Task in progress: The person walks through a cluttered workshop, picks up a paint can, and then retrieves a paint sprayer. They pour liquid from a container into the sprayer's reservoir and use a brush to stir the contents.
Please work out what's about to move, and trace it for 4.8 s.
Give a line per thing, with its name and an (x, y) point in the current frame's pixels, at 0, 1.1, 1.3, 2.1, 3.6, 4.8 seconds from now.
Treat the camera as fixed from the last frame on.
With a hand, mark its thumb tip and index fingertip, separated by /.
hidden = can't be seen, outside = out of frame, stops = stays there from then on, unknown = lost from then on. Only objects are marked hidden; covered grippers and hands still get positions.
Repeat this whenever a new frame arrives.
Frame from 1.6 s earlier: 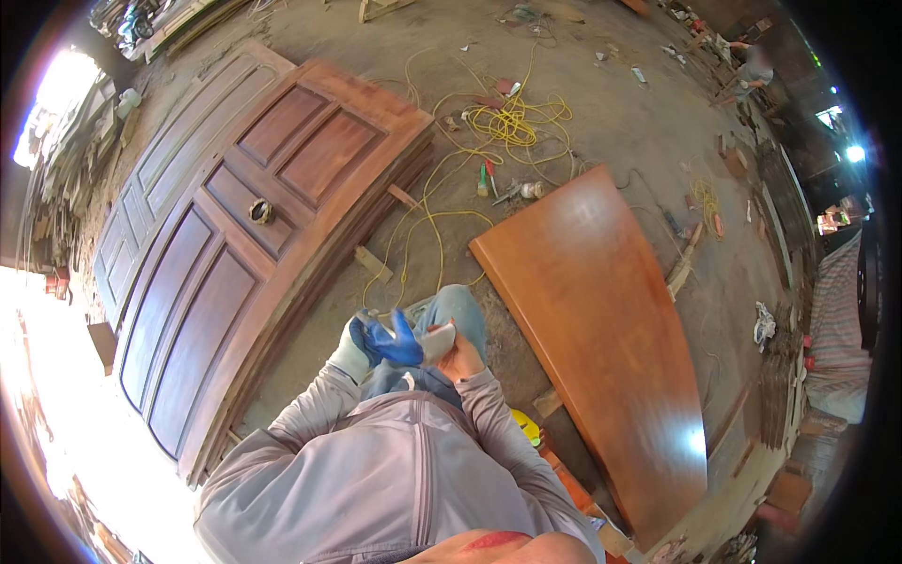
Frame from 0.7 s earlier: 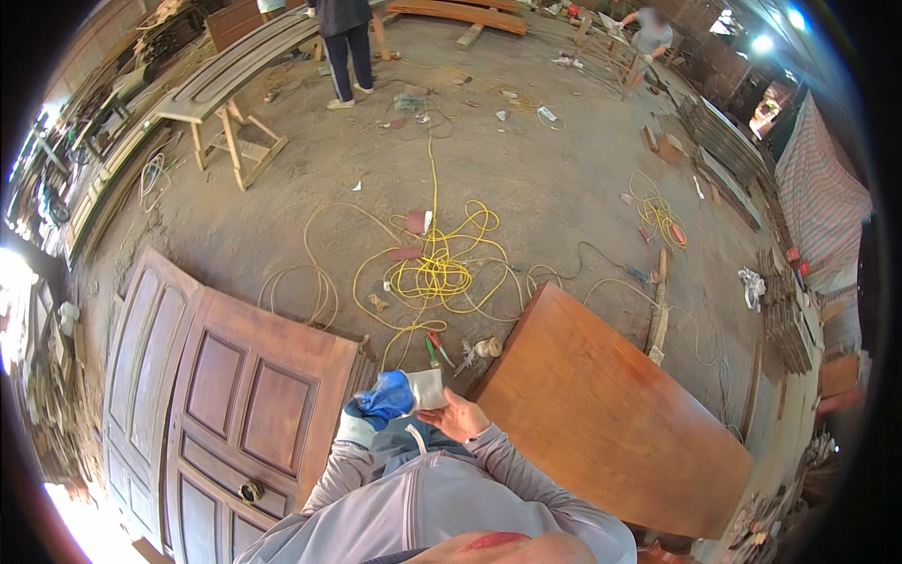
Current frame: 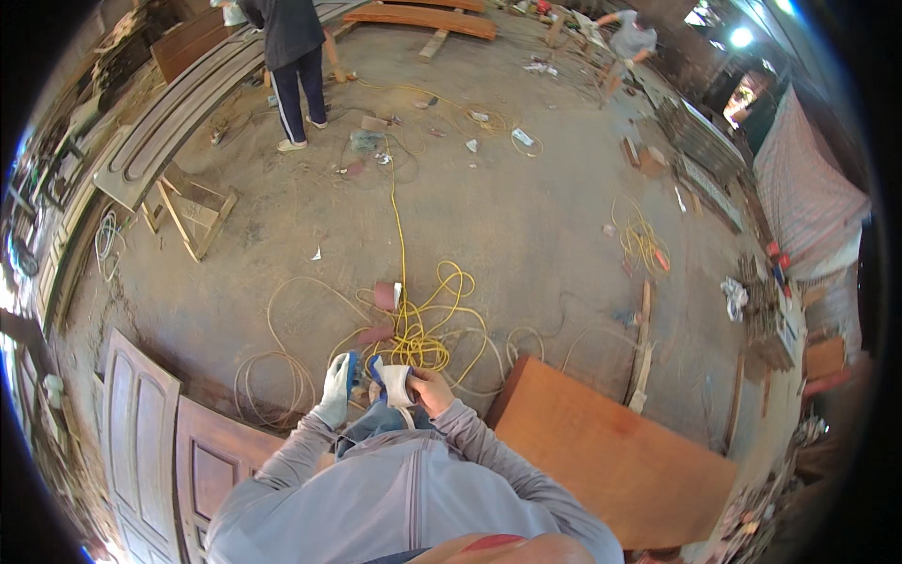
left hand: (350, 357)/(357, 357) (463, 151)/(461, 154) (450, 118)/(445, 122) (394, 101)/(395, 104) (396, 12)/(394, 15) outside
right hand: (405, 375)/(395, 373) (463, 157)/(462, 153) (463, 140)/(462, 138) (475, 97)/(476, 106) (422, 20)/(422, 22) outside

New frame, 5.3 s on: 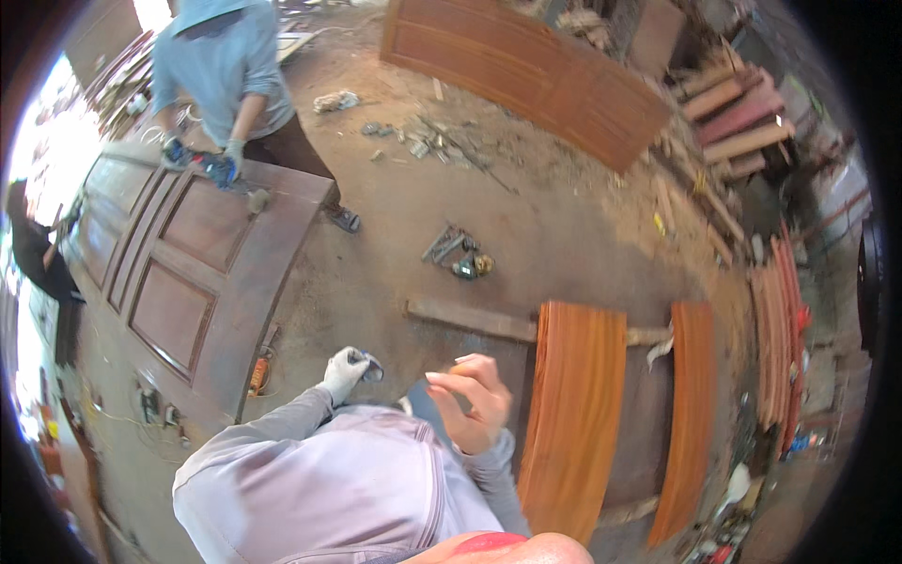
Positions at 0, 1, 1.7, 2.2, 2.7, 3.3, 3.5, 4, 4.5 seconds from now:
left hand: (368, 363)/(363, 362) (447, 280)/(439, 281) (560, 181)/(558, 180) (642, 185)/(639, 183) (688, 193)/(687, 192) (731, 224)/(730, 223) (744, 231)/(742, 230) (765, 251)/(764, 250) (784, 271)/(784, 271)
right hand: (431, 386)/(437, 378) (696, 201)/(687, 209) (730, 148)/(726, 150) (764, 165)/(771, 165) (780, 171)/(776, 168) (802, 214)/(801, 212) (810, 229)/(806, 221) (803, 245)/(799, 241) (783, 273)/(781, 274)

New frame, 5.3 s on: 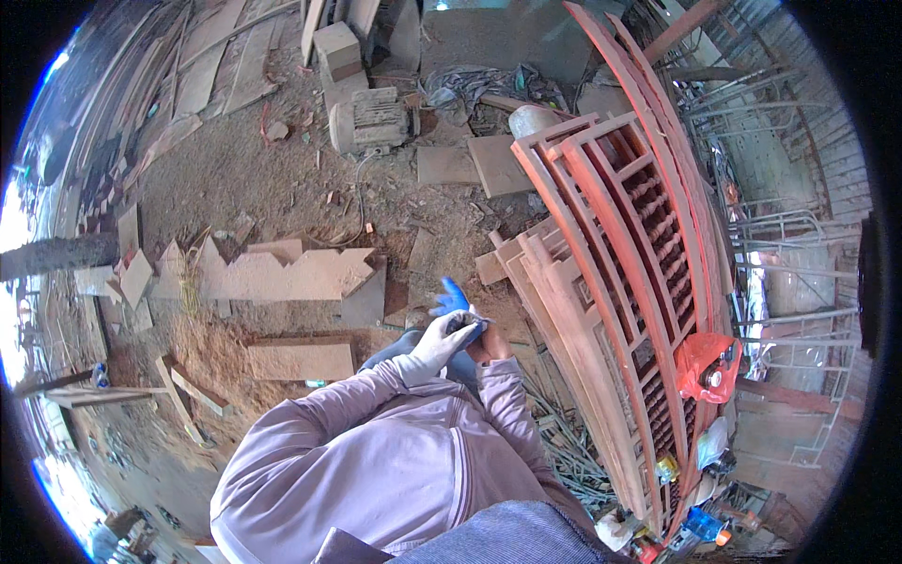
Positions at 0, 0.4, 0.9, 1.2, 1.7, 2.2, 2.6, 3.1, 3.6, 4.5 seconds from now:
left hand: (472, 327)/(475, 327) (501, 203)/(500, 201) (527, 101)/(528, 102) (569, 88)/(569, 93) (557, 70)/(558, 64) (561, 141)/(571, 154) (508, 273)/(511, 282) (541, 289)/(541, 287) (572, 466)/(573, 466) (542, 498)/(543, 492)
right hand: (470, 304)/(448, 298) (477, 190)/(455, 187) (518, 102)/(497, 116) (560, 105)/(546, 106) (610, 75)/(604, 74) (658, 153)/(666, 143) (584, 365)/(575, 354) (423, 436)/(414, 421) (414, 444)/(415, 431) outside

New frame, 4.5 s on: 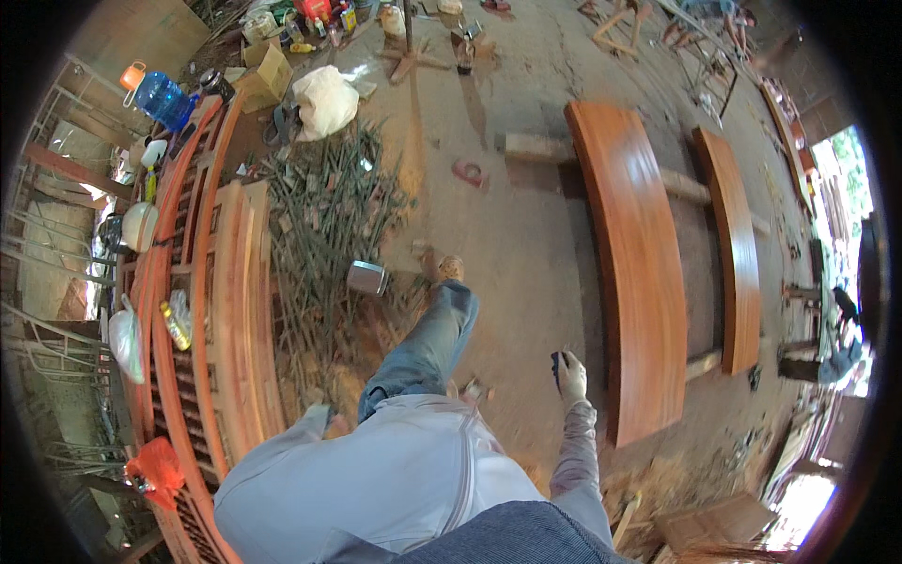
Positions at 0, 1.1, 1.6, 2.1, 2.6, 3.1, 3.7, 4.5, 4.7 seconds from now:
left hand: (332, 414)/(330, 412) (459, 117)/(452, 126) outside (497, 11)/(492, 13) outside outside outside outside outside
right hand: (559, 355)/(558, 356) (618, 127)/(614, 132) (596, 62)/(595, 66) (598, 35)/(600, 39) outside outside outside outside outside

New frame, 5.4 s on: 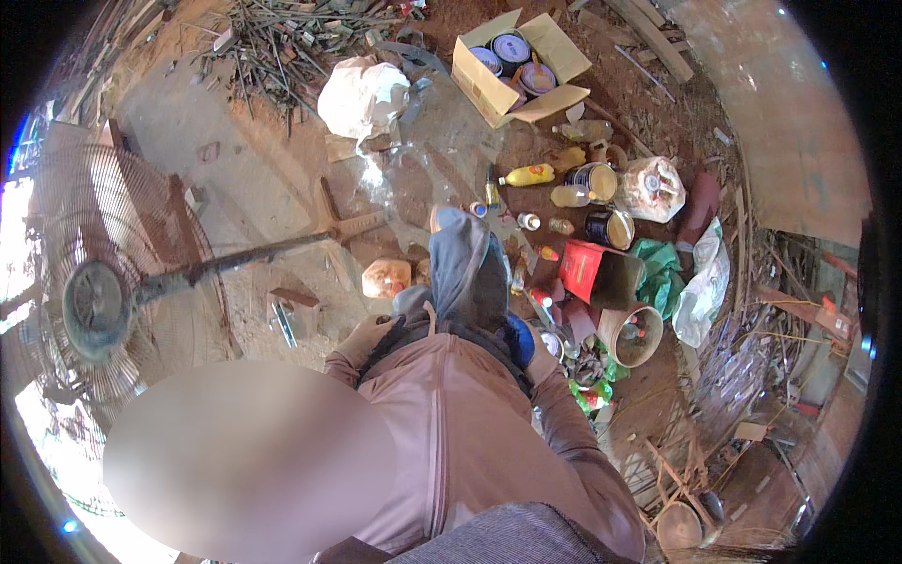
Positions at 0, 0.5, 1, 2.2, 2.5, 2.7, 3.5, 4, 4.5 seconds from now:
green and white paint can: (483, 62) (483, 62) (483, 62) (518, 55) (513, 58) (511, 60) (510, 60) (511, 55) (533, 173)
left hand: (399, 321)/(395, 330) (435, 176)/(422, 184) (484, 79)/(482, 73) (485, 68)/(490, 66) (471, 69)/(482, 74) (466, 66)/(481, 82) (481, 63)/(491, 69) (467, 76)/(472, 80) (349, 75)/(349, 82)
right hand: (507, 311)/(492, 312) (524, 124)/(527, 130) (466, 116)/(467, 121) (555, 27)/(553, 27) (553, 31)/(553, 33) (541, 43)/(545, 46) (526, 54)/(534, 52) (525, 68)/(534, 69) (528, 179)/(523, 187)

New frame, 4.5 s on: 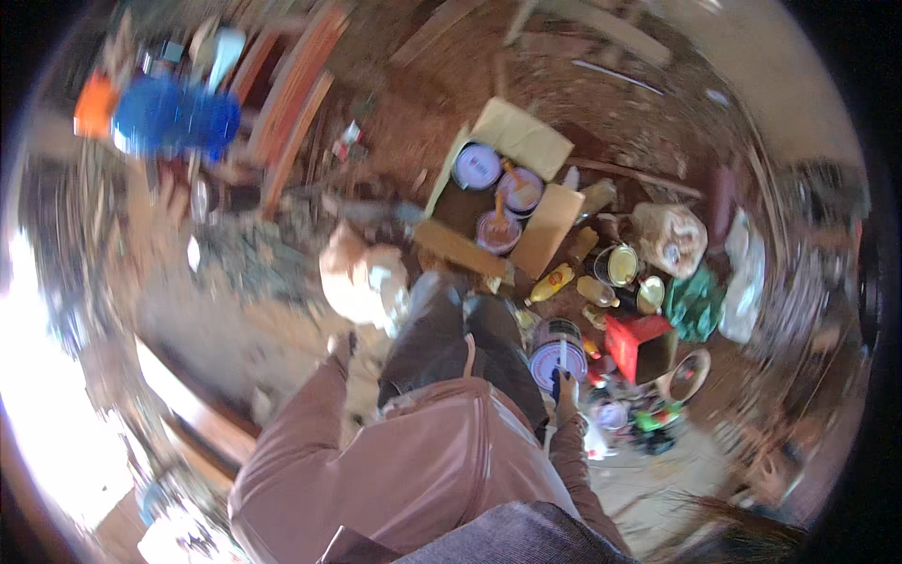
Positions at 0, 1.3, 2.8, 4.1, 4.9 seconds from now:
green and white paint can: (557, 357) hidden (539, 527) (604, 467) (597, 441)
left hand: (350, 328)/(355, 336) (529, 269)/(525, 269) (627, 467)/(624, 464) (579, 562)/(581, 560) (612, 521)/(612, 518)

